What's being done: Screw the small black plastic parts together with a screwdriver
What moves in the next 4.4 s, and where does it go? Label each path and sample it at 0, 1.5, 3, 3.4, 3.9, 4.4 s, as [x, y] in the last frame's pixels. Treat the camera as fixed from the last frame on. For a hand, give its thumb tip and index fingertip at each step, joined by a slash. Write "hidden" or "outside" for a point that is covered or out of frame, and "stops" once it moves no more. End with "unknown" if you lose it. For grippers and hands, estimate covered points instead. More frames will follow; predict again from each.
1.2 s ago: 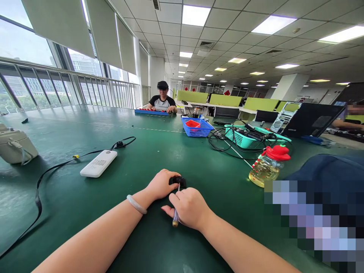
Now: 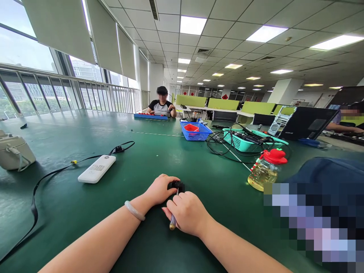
small screwdriver: [175, 210] [203, 179] [192, 187] [194, 184] [209, 175] [208, 175]
left hand: [175, 189]/[180, 181] [177, 192]/[180, 179] [178, 195]/[181, 182] [179, 193]/[181, 182] [173, 180]/[180, 173] [172, 180]/[173, 181]
right hand: [166, 207]/[174, 212] [204, 168]/[198, 181] [188, 178]/[186, 189] [189, 176]/[187, 187] [208, 166]/[204, 174] [207, 165]/[204, 174]

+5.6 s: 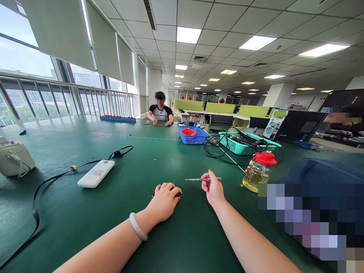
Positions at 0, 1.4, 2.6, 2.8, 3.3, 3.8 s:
small screwdriver: [204, 180] [198, 183] stops
black plastic housing: [177, 195] [87, 192] [90, 193] [91, 193] [89, 197] [87, 197]
left hand: [179, 196]/[182, 195] [82, 182]/[87, 180] [88, 185]/[91, 185] [88, 186]/[89, 187] [88, 189]/[90, 187] [81, 187]/[82, 185]

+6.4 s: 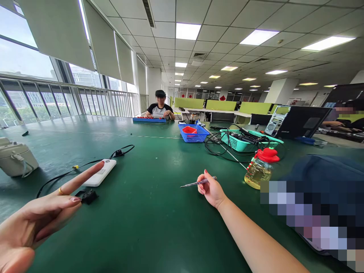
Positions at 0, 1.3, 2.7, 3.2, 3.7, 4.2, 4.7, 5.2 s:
small screwdriver: [199, 182] [199, 182] [199, 182] [199, 183] [199, 183] [199, 182] [193, 181] [185, 203]
black plastic housing: [89, 196] hidden [95, 192] [93, 194] [93, 192] [95, 192] [175, 185] [174, 186]
right hand: [204, 169]/[200, 181] [204, 169]/[200, 181] [204, 169]/[200, 182] [204, 170]/[199, 181] [204, 169]/[199, 182] [203, 170]/[199, 181] [189, 185]/[186, 180] [180, 202]/[182, 206]

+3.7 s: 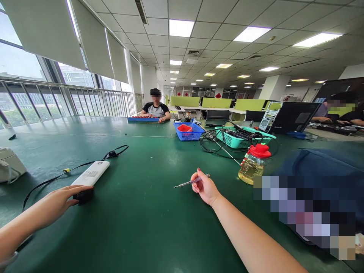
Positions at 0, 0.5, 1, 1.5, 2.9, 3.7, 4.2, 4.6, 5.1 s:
small screwdriver: [193, 181] [193, 181] [186, 180] [178, 202] [174, 213] [180, 203] [181, 202] [188, 187] [181, 201]
black plastic housing: [84, 196] [86, 195] [168, 184] stops
left hand: [78, 198]/[91, 187] [86, 196]/[93, 189] [167, 186]/[171, 178] [170, 191]/[173, 180] stops
right hand: [198, 168]/[193, 180] [196, 168]/[192, 180] [182, 184]/[179, 179] [173, 202]/[176, 206] [167, 217]/[173, 215] [173, 200]/[178, 206] [174, 199]/[180, 205] [182, 180]/[184, 192] [173, 199]/[177, 203]

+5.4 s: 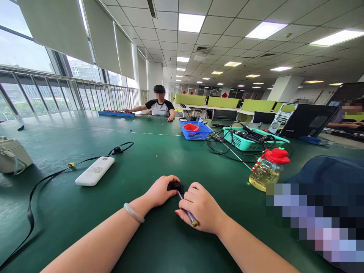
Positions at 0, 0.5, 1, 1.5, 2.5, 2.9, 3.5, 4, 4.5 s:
small screwdriver: [187, 208] [190, 202] [189, 205] [193, 198] [202, 177] [198, 189] [199, 190] [196, 190] [195, 191]
right hand: [178, 210]/[183, 211] [183, 202]/[184, 206] [181, 207]/[183, 209] [184, 202]/[187, 206] [200, 175]/[196, 174] [196, 184]/[191, 191] [195, 186]/[193, 194] [193, 183]/[192, 194] [192, 185]/[190, 195]

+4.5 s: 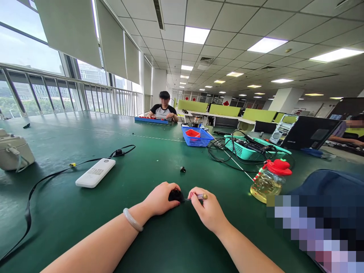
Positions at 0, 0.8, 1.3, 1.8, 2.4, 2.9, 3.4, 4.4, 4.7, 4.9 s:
small screwdriver: [196, 198] [198, 194] [198, 191] [198, 191] [197, 196] [193, 197] [206, 183] [194, 178] [192, 180] [191, 181]
black plastic housing: [176, 196] [176, 195] [176, 196] [176, 195] [176, 196] [177, 195] [177, 196] [177, 196] [169, 185] [165, 182]
left hand: [178, 203]/[179, 192] [178, 203]/[180, 193] [178, 203]/[180, 192] [178, 203]/[180, 192] [178, 203]/[181, 192] [180, 202]/[182, 192] [171, 188]/[181, 182] [179, 199]/[184, 192] [170, 188]/[172, 183] [164, 186]/[166, 180]
right hand: [192, 192]/[190, 201] [196, 187]/[193, 196] [198, 186]/[196, 192] [198, 186]/[198, 192] [195, 192]/[195, 197] [190, 193]/[193, 198] [203, 183]/[203, 183] [194, 182]/[191, 177] [192, 183]/[189, 177] [193, 184]/[188, 179]

